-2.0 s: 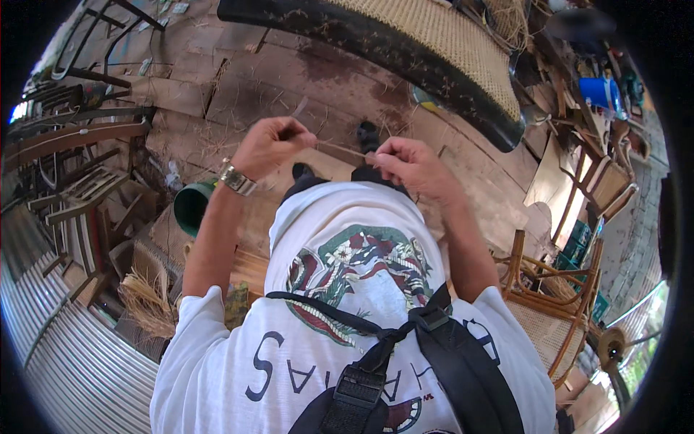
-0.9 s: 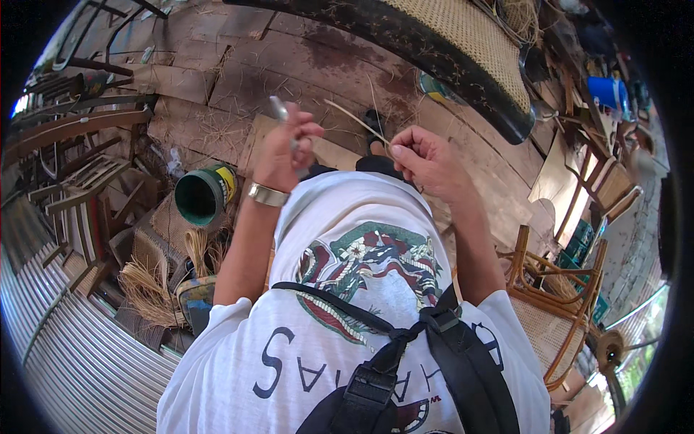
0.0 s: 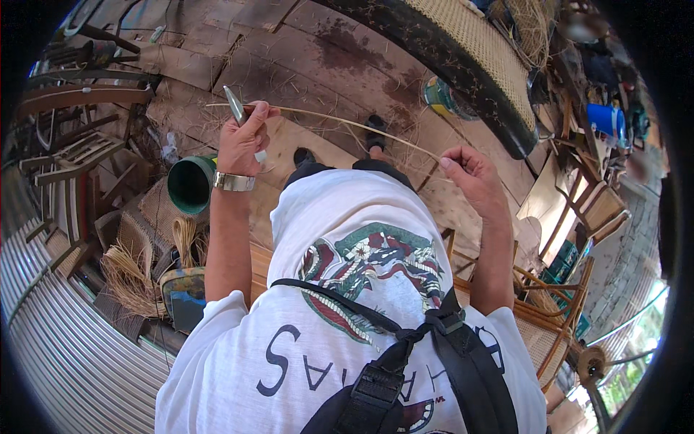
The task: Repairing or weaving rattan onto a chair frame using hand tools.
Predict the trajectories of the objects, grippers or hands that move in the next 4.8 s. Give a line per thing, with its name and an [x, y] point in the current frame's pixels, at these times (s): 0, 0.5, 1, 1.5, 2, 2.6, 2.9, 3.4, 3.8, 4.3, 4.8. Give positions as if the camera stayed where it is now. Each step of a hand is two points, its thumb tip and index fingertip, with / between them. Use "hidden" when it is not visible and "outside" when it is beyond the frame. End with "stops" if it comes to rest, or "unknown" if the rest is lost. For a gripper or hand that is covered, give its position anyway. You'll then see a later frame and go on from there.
small metal knife: [237, 111] [354, 116] [334, 108] [328, 116] [314, 124] [279, 123] [301, 126] [299, 126] [292, 126] [261, 127] [244, 127]
long thin rattan strand: [358, 125] [372, 119] [363, 121] [364, 141] [354, 143] [327, 142] [338, 141] [284, 126] [271, 126] [240, 130] [302, 131]
left hand: [259, 104]/[268, 106] [375, 128]/[378, 136] [357, 117]/[361, 121] [349, 127]/[358, 126] [339, 136]/[346, 138] [303, 128]/[314, 126] [324, 132]/[329, 138] [324, 132]/[330, 138] [316, 131]/[321, 136] [286, 125]/[292, 131] [268, 124]/[275, 130]
right hand: [444, 163]/[442, 161] [387, 146]/[384, 147] [403, 144]/[393, 152] [390, 160]/[383, 163] [388, 145]/[382, 147] [354, 166]/[351, 163] [363, 153]/[364, 149] [352, 148]/[348, 136] [354, 138]/[350, 141] [460, 145]/[454, 150] [374, 146]/[372, 145]

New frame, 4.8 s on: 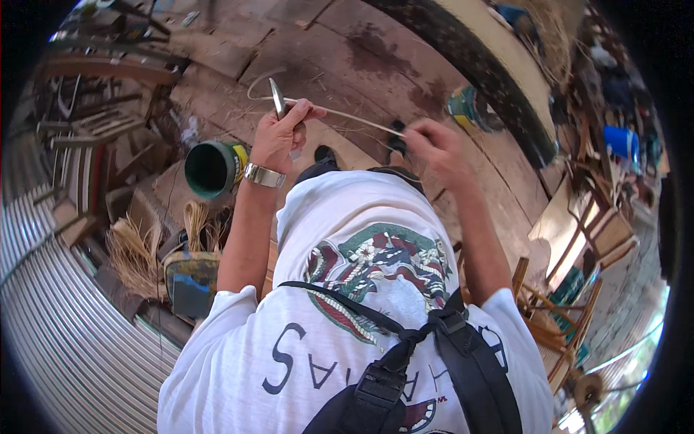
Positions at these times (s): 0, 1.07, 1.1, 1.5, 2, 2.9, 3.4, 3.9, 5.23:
small metal knife: [279, 102] [178, 124] [178, 124] [187, 124] [341, 126] [249, 130] [325, 123] [439, 129] [326, 50]
long thin rattan strand: [336, 113] [312, 125] [311, 125] [326, 124] [393, 141] [369, 141] [402, 101] [454, 139] [384, 97]
left hand: [303, 103]/[309, 110] [195, 115]/[196, 120] [193, 116]/[195, 120] [200, 118]/[204, 126] [352, 134]/[349, 140] [260, 133]/[254, 135] [340, 119]/[328, 120] [445, 145]/[445, 141] [357, 51]/[352, 49]
right hand: [406, 135]/[403, 135] [476, 170]/[474, 165] [475, 170]/[473, 165] [450, 157]/[448, 161] [440, 151]/[439, 155] [486, 172]/[486, 174] [504, 155]/[504, 155] [465, 143]/[467, 140] [417, 146]/[410, 156]

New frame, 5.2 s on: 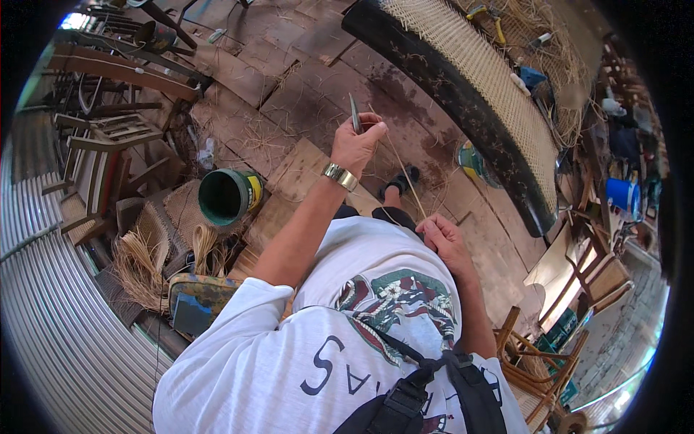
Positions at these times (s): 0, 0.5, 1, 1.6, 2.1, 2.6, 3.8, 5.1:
small metal knife: [356, 117] [247, 91] [322, 77] [464, 65] [469, 47] [476, 61] hidden [460, 54]
long thin rattan strand: [404, 174] [445, 143] [470, 59] [480, 94] [498, 66] [493, 59] [488, 56] [474, 48]
left hand: [385, 123]/[380, 119] [271, 85]/[270, 83] [352, 79]/[350, 77] [473, 69]/[472, 82] [476, 45]/[473, 53] [486, 59]/[479, 63] [488, 66]/[471, 62] [466, 35]/[452, 48]
right hand: [428, 223]/[420, 231] [554, 224]/[548, 228] unknown

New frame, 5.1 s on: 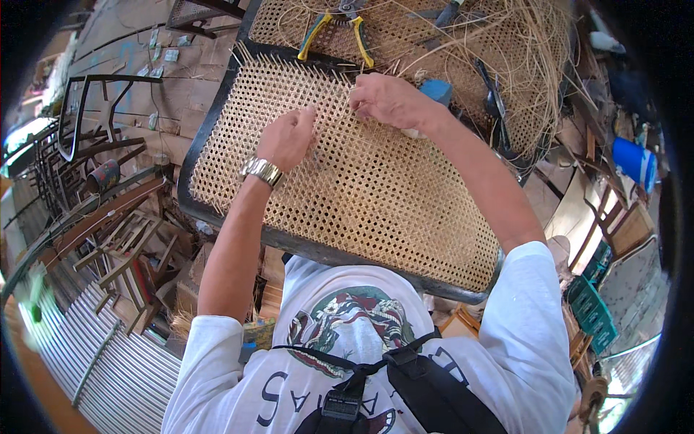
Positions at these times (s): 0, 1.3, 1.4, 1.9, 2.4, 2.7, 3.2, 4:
small metal knife: [312, 146] [348, 128] [358, 138] [341, 132] [322, 125] [310, 121] [338, 125] hidden
long thin rattan strand: [336, 106] [370, 94] [367, 93] [364, 94] [318, 124] [362, 95] [368, 98] [355, 104]
left hand: [309, 109]/[304, 135] [367, 110]/[359, 124] [366, 111]/[360, 128] [357, 108]/[341, 119] [284, 143]/[256, 157] [310, 121]/[298, 139] [348, 112]/[336, 126] [337, 112]/[310, 126]
right hand: [362, 112]/[359, 106] [382, 87]/[382, 84] [379, 89]/[379, 86] [377, 96]/[374, 91] [330, 114]/[314, 100] [357, 89]/[360, 88] [380, 88]/[378, 87] [369, 100]/[366, 93]

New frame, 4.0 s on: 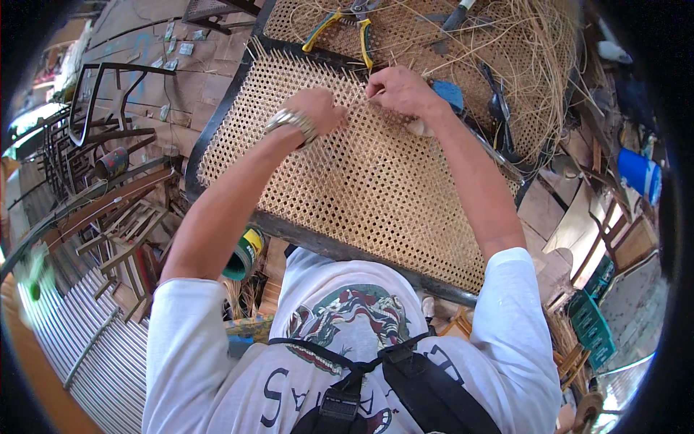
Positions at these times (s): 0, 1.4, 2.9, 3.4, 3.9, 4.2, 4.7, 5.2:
small metal knife: hidden hidden [284, 127] [200, 172] [189, 179] [171, 197] [334, 126] [342, 132]
long thin rattan strand: [363, 102] [357, 98] [292, 132] [239, 162] [237, 158] [226, 163] [414, 92] [363, 106]
left hand: [345, 109]/[318, 121] [354, 113]/[345, 126] [280, 140]/[274, 138] [210, 177]/[210, 178] [201, 179]/[202, 181] [183, 187]/[186, 187] [331, 128]/[325, 117] [338, 135]/[336, 133]
right hand: [377, 98]/[374, 92] [365, 96]/[369, 90] [298, 149]/[291, 136] [263, 150]/[267, 143] [301, 135]/[307, 130] [282, 136]/[283, 132] [534, 54]/[527, 49] [369, 99]/[370, 94]

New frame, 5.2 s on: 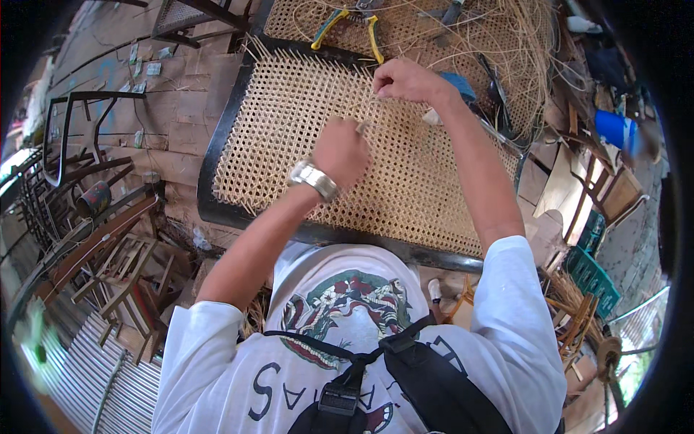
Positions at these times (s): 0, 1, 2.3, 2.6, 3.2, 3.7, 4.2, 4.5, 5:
small metal knife: [361, 128] [343, 130] [333, 143] [334, 132] hidden hidden [311, 112] [331, 142] hidden
long thin rattan strand: [374, 101] [367, 95] [360, 102] [358, 98] [359, 106] [329, 124] [332, 100] [353, 107] [350, 105]
left hand: [359, 131]/[354, 130] [363, 113]/[358, 125] [349, 120]/[341, 139] [356, 116]/[342, 133] [355, 114]/[333, 126] [293, 147]/[271, 155] [311, 116]/[300, 130] [340, 125]/[330, 134] [351, 118]/[343, 136]
right hand: [380, 94]/[379, 89] [378, 83]/[372, 81] [365, 96]/[372, 88] [365, 91]/[372, 82] [368, 110]/[365, 102] [371, 105]/[368, 103] [339, 99]/[339, 100] [358, 103]/[360, 98] [356, 100]/[359, 94]

